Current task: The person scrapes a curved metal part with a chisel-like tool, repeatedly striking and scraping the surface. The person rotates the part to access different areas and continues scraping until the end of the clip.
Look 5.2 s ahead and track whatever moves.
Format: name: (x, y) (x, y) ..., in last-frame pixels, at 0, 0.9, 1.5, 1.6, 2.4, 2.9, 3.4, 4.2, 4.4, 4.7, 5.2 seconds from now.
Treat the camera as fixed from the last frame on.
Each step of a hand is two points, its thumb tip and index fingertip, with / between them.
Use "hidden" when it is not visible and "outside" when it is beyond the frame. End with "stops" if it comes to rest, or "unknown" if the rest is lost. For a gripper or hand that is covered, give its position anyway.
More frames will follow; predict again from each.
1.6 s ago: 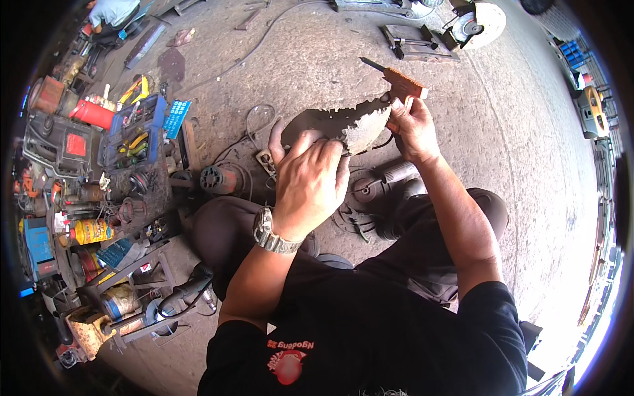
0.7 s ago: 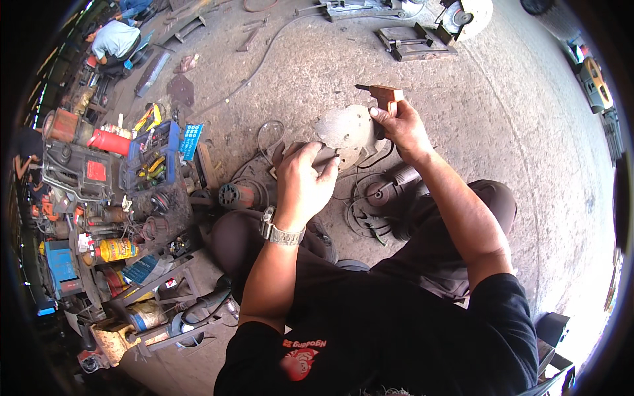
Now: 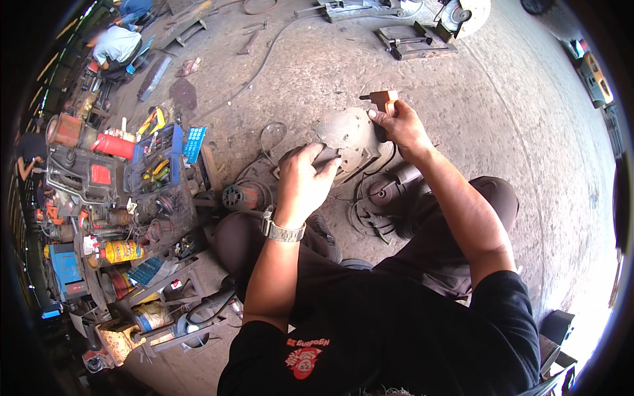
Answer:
curved grey welding mask shell: (343, 141) (344, 147) (329, 117) (329, 114) (339, 107) (362, 121) (340, 139) (339, 84) (348, 82) (357, 75) (349, 99)
orange pistol-grip soldering tool: (383, 100) (380, 102) (419, 99) (414, 95) (424, 76) (397, 83) (404, 81) (419, 90) (431, 85) (447, 77) (437, 74)
left hand: (331, 158)/(321, 155) (324, 152)/(318, 154) (268, 129)/(273, 125) (266, 130)/(272, 126) (269, 130)/(275, 139) (360, 125)/(356, 91) (339, 118)/(332, 112) (267, 96)/(277, 85) (277, 102)/(285, 89) (281, 105)/(287, 96) (293, 106)/(295, 95)
right hand: (369, 112)/(378, 108) (365, 115)/(378, 107) (408, 101)/(410, 105) (406, 96)/(406, 100) (408, 86)/(410, 84) (380, 105)/(383, 99) (386, 98)/(393, 93) (409, 92)/(407, 92) (418, 87)/(418, 85) (433, 81)/(432, 79) (420, 85)/(422, 82)

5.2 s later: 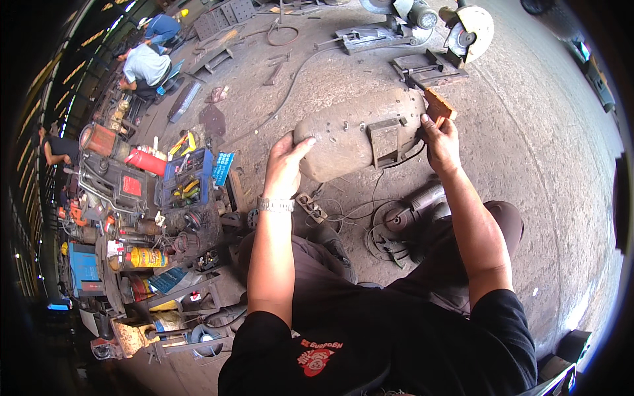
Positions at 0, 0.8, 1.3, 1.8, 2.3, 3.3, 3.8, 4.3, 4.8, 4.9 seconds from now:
curved grey welding mask shell: (359, 133) (357, 137) (360, 136) (362, 137) (370, 121) (377, 97) (350, 145) (336, 136) stops
orange pistol-grip soldering tool: (438, 104) (436, 104) (439, 103) (441, 103) (456, 99) (487, 88) (463, 99) (394, 144) (376, 153) (376, 154)
left hand: (310, 140)/(312, 130) (309, 146)/(312, 138) (297, 139)/(303, 133) (305, 143)/(309, 133) (324, 152)/(322, 143) (323, 161)/(322, 140) (326, 150)/(322, 154) (310, 146)/(304, 149) (310, 149)/(302, 154) (311, 149)/(303, 154)
right hand: (423, 116)/(425, 112) (423, 117)/(425, 111) (426, 116)/(426, 108) (428, 113)/(428, 108) (446, 107)/(442, 97) (490, 103)/(472, 80) (455, 102)/(449, 99) (391, 160)/(390, 149) (374, 170)/(371, 155) (373, 171)/(371, 156)

